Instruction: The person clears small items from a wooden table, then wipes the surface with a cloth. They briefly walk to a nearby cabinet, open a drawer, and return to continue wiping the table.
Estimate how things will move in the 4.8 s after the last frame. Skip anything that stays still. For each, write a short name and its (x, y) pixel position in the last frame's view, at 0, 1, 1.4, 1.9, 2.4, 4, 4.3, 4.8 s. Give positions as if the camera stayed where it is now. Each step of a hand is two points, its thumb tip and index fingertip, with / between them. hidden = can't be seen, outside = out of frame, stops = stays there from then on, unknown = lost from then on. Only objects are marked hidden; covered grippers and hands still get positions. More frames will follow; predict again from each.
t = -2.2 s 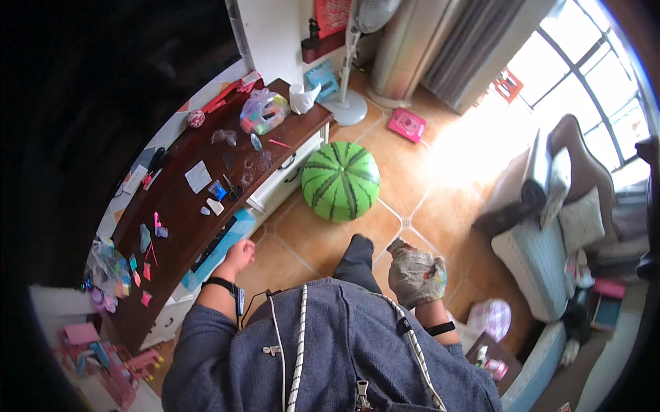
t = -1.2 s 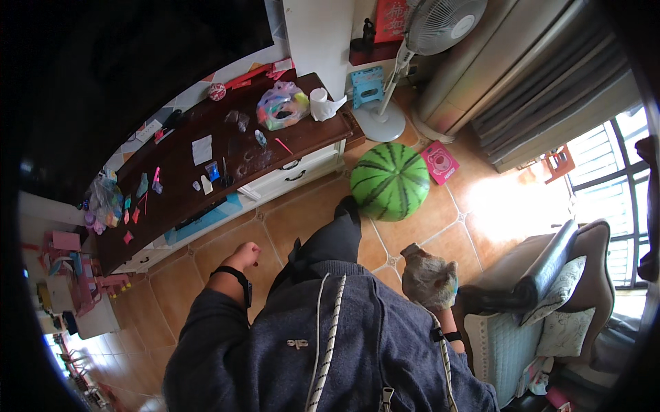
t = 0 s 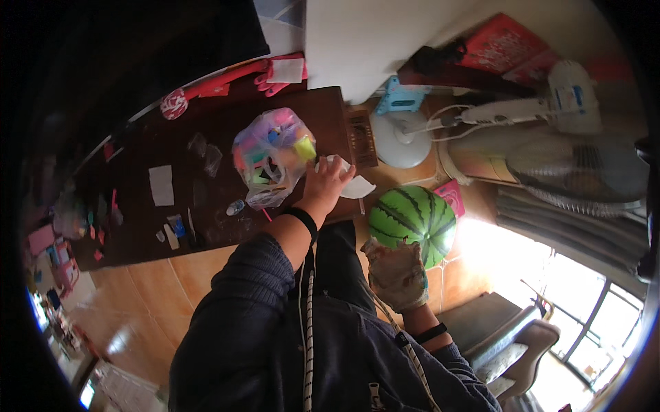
multicolored wiping cloth: (396, 274) (396, 229) (347, 198) (328, 117) (261, 135) (339, 187) stops
white toilet paper roll: (335, 173) (307, 182) (267, 187) (217, 233) (187, 260) (318, 104) (303, 119) (213, 123)
plastic bag of colorful clay: (272, 153) (279, 142) (285, 154) (235, 171) (218, 193) (319, 101) (308, 105) (299, 125)
left hand: (336, 179)/(351, 161) (302, 192)/(281, 171) (265, 215)/(230, 171) (214, 264)/(182, 220) (184, 268)/(143, 257) (316, 111)/(303, 85) (295, 129)/(279, 99) (214, 128)/(195, 117)
right hand: (392, 259)/(383, 248) (400, 216)/(385, 209) (330, 210)/(344, 190) (326, 125)/(328, 99) (238, 144)/(232, 122) (342, 208)/(327, 190) (340, 207)/(326, 190) (346, 203)/(328, 189)

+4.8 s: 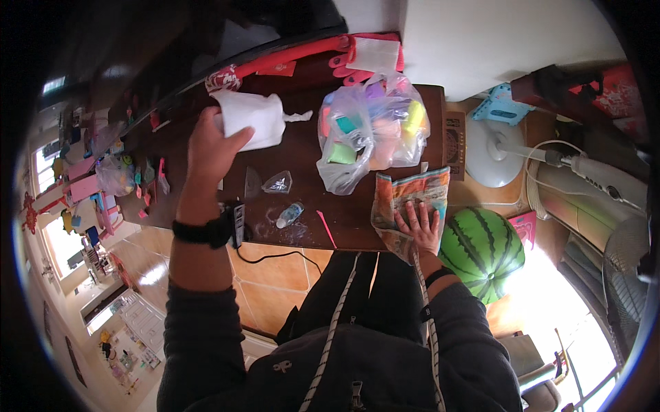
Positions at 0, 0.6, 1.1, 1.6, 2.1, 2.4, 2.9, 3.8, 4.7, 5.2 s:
multicolored wiping cloth: (410, 209) (416, 211) (413, 213) (359, 205) (393, 207) (420, 205) (421, 209) (394, 213) stops
white toilet paper roll: (251, 119) (304, 81) (295, 104) stops
small clear bottle: (290, 214) (290, 214) (290, 214) (287, 213) (296, 163) (308, 148) stops
pink plastic sculpting tool: (326, 229) (326, 229) (326, 229) (326, 229) (326, 229) (326, 229) (326, 223) (326, 219) (320, 217) (320, 219)
left hand: (250, 127)/(229, 110) (326, 101)/(298, 64) (279, 223)/(269, 198) (291, 223)/(283, 209) (303, 166)/(292, 153) (317, 152)/(306, 136) (337, 235)/(328, 239) (328, 240)/(325, 241) (323, 236)/(316, 234) (318, 237)/(313, 234)
right hand: (410, 227)/(394, 210) (410, 235)/(399, 211) (398, 224)/(393, 198) (344, 218)/(338, 191) (373, 227)/(375, 198) (401, 224)/(414, 198) (397, 221)/(417, 198) (367, 219)/(385, 195) stops

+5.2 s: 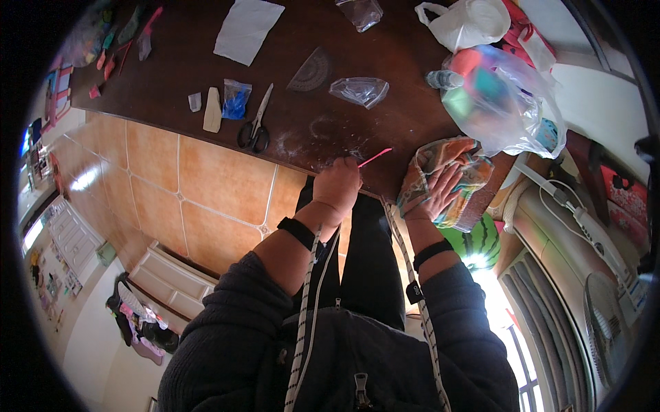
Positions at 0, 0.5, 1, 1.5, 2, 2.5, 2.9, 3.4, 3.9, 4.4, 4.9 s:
multicolored wiping cloth: (445, 180) (442, 178) (361, 139) (368, 144) (428, 178) (365, 155) (385, 165) (411, 179) (376, 154) (416, 162) (416, 164)
pink plastic sculpting tool: (375, 157) (355, 150) (287, 160) (300, 143) (299, 152) (297, 148) (296, 158) (287, 149) (340, 93) (421, 54) (421, 54)
clear plastic wrapper: (360, 12) (360, 12) (360, 12) (360, 12) (360, 12) (360, 12) (360, 12) (360, 12) (360, 12) (360, 12) (317, 58)
left hand: (356, 175)/(349, 171) (346, 178)/(342, 172) (293, 188)/(291, 184) (304, 174)/(301, 173) (304, 180)/(300, 176) (298, 179)/(297, 175) (301, 187)/(299, 180) (297, 179)/(294, 173) (346, 125)/(345, 131) (396, 57)/(389, 40) (311, 74)/(316, 60)
right hand: (412, 174)/(444, 161) (407, 171)/(438, 157) (328, 157)/(345, 121) (339, 172)/(346, 138) (389, 188)/(412, 162) (344, 181)/(345, 152) (362, 199)/(360, 173) (390, 210)/(387, 185) (354, 196)/(346, 161) (394, 199)/(395, 166) (395, 202)/(396, 169)

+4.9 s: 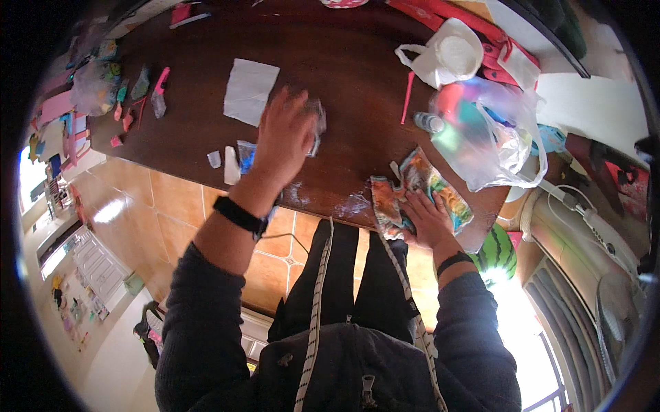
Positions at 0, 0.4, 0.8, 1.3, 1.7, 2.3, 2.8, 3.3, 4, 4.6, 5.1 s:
multicolored wiping cloth: (420, 196) (424, 197) (422, 199) (388, 206) stops
clear plastic wrapper: (315, 116) (317, 154) (259, 196) (240, 187) (250, 175) (256, 174) (226, 143) (226, 209) (246, 235) (225, 193) (212, 194)
clear plastic wrapper: (312, 142) (290, 135) (245, 191) (226, 195) (234, 182) (239, 180) (199, 151) (210, 208) (238, 233) (211, 189) (198, 189)
blue clay packet: (246, 157) (246, 157) (246, 157) (246, 157) (251, 159) (354, 119) stops
cream clay packet: (231, 166) (231, 166) (231, 166) (237, 166) (237, 160) (247, 161) (243, 133) (257, 82) (247, 89) outside outside
white tissue sheet: (250, 92) (250, 92) (250, 92) (250, 92) (250, 92) (250, 92) (250, 92) (252, 90) (242, 99) (291, 2) outside
left hand: (312, 131)/(315, 117) (311, 169)/(314, 150) (268, 195)/(259, 184) (247, 185)/(240, 180) (253, 181)/(245, 173) (256, 180)/(252, 176) (230, 152)/(221, 133) (236, 215)/(231, 204) (258, 239)/(253, 229) (233, 204)/(229, 189) (221, 202)/(217, 192)
right hand: (404, 233)/(402, 203) (413, 230)/(415, 198) (414, 226)/(419, 196) (340, 190)/(346, 164) (260, 165)/(259, 135) (284, 150)/(290, 120) (270, 120)/(276, 115) (272, 86)/(277, 68) (265, 97)/(274, 75) (320, 4)/outside (276, 3)/outside

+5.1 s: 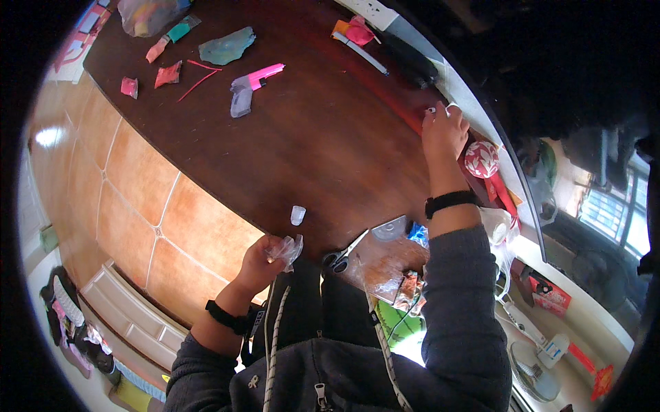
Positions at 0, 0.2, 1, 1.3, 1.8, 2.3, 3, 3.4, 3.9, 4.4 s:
clear plastic wrapper: (286, 250) (279, 249) (217, 309) (190, 346) (118, 339) (79, 309) (44, 270) (39, 267) (36, 255) (37, 250)
clear plastic wrapper: (292, 250) (285, 249) (222, 308) (192, 345) (118, 338) (79, 308) (44, 269) (38, 266) (36, 254) (36, 249)
cream clay packet: (455, 129) (455, 126) (456, 151) (456, 151) hidden hidden hidden hidden hidden hidden
white tissue sheet: (454, 109) (454, 130) (449, 143) (449, 143) (449, 143) hidden hidden hidden hidden hidden
left hand: (286, 258)/(283, 246) (281, 259)/(278, 246) (226, 317)/(215, 296) (190, 346)/(186, 335) (119, 340)/(109, 330) (78, 308)/(76, 305) (43, 271)/(44, 269) (38, 267)/(39, 266) (36, 256)/(37, 257) (36, 250)/(37, 250)
right hand: (429, 115)/(439, 107) (413, 116)/(428, 108) (371, 302)/(368, 295) (360, 309)/(359, 304) (174, 262)/(180, 255) (81, 165)/(87, 161) (44, 178)/(46, 178) unknown

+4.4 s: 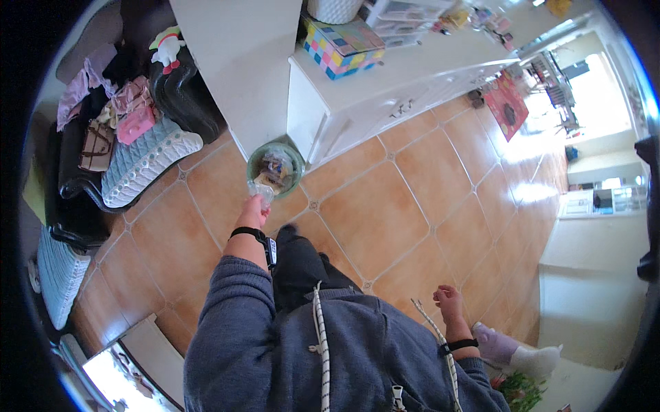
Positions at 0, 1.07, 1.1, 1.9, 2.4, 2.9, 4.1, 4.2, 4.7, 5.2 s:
left hand: (261, 195)/(260, 193) (297, 209)/(294, 209) (303, 216)/(299, 215) (314, 257)/(307, 254) (315, 245)/(309, 242) (319, 244)/(314, 243) (313, 255)/(309, 252) (311, 265)/(308, 262) (396, 276)/(394, 276) (398, 302)/(397, 300)
right hand: (436, 291)/(436, 290) (410, 56)/(407, 56) (406, 51)/(403, 50) (399, 53)/(398, 53) (405, 60)/(403, 59) (420, 46)/(419, 43) (396, 61)/(389, 55) (394, 65)/(388, 60) (396, 152)/(395, 145) (350, 203)/(338, 202)

